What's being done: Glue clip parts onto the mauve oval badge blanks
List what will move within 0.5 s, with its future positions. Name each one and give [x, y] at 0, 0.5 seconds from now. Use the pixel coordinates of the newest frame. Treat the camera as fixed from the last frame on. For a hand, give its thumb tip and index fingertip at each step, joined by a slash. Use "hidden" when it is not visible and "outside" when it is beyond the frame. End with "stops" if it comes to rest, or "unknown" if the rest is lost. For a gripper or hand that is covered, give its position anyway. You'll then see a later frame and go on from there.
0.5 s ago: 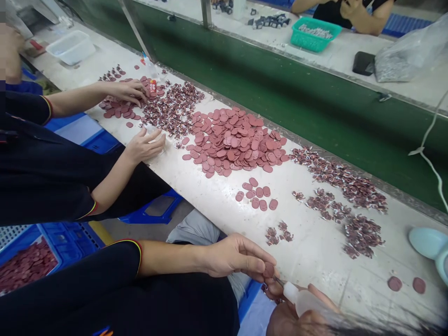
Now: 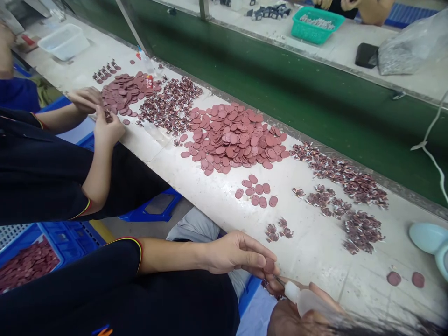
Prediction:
mauve oval badge blank: [269, 266] [265, 250]
left hand: [267, 262]/[277, 264] [262, 249]/[268, 245]

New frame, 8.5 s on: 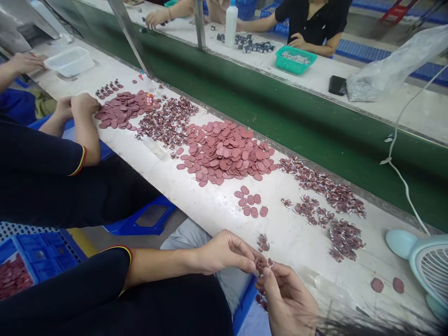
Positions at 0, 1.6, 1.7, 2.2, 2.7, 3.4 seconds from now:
clear glue bottle: [323, 285] [323, 285] [323, 285] [323, 285] [323, 285] [312, 295]
mauve oval badge blank: [260, 264] outside outside outside hidden hidden
mauve oval badge blank: [239, 194] [245, 194] [246, 194] [244, 196] [257, 211] [272, 282]
left hand: [259, 275]/[255, 266] [241, 196]/[239, 189] [245, 195]/[239, 190] [245, 197]/[239, 192] [255, 225]/[246, 217] [271, 281]/[266, 270]

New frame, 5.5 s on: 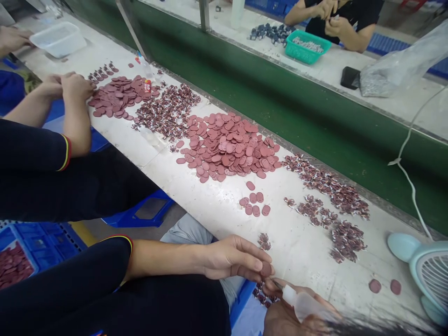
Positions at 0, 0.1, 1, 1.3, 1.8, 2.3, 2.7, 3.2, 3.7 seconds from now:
clear glue bottle: hidden hidden [339, 302] [331, 290] stops
mauve oval badge blank: [265, 269] [267, 269] [248, 244] [245, 243] [263, 271] [266, 275] [269, 274] [302, 321] outside
small metal clip: hidden hidden [264, 247] [263, 255] [272, 274] [275, 279] [277, 276] [308, 324] outside
left hand: [263, 268]/[269, 261] [265, 268]/[270, 261] [248, 245]/[251, 239] [246, 244]/[249, 238] [260, 278]/[265, 263] [264, 279]/[259, 274] [269, 281]/[264, 277] [245, 202]/[245, 202] [242, 203]/[247, 200]

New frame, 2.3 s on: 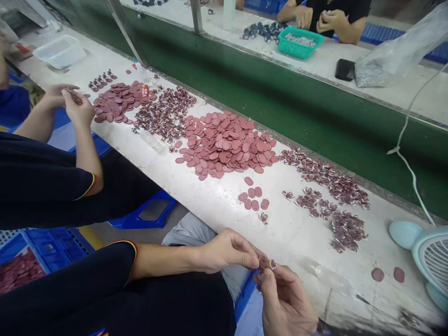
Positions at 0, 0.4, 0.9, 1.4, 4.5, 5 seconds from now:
clear glue bottle: [333, 279] [333, 279] [333, 279] [333, 279] hidden [320, 266]
mauve oval badge blank: [265, 264] [268, 264] [305, 313] outside hidden hidden
mauve oval badge blank: [243, 197] [243, 197] [243, 196] [243, 192] [265, 261] [254, 244]
small metal clip: [272, 265] [275, 264] [311, 314] outside hidden hidden
left hand: [262, 267]/[258, 264] [267, 269]/[263, 267] [243, 197]/[244, 197] [240, 198]/[246, 195] [262, 266]/[272, 258] [254, 247]/[261, 240]

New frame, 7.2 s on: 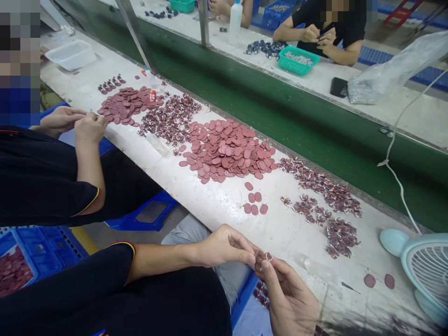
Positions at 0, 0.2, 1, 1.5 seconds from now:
mauve oval badge blank: [260, 259] [261, 259] outside outside
left hand: [258, 266]/[256, 261] [260, 265]/[258, 261] [249, 211]/[250, 205] [247, 209]/[244, 206]

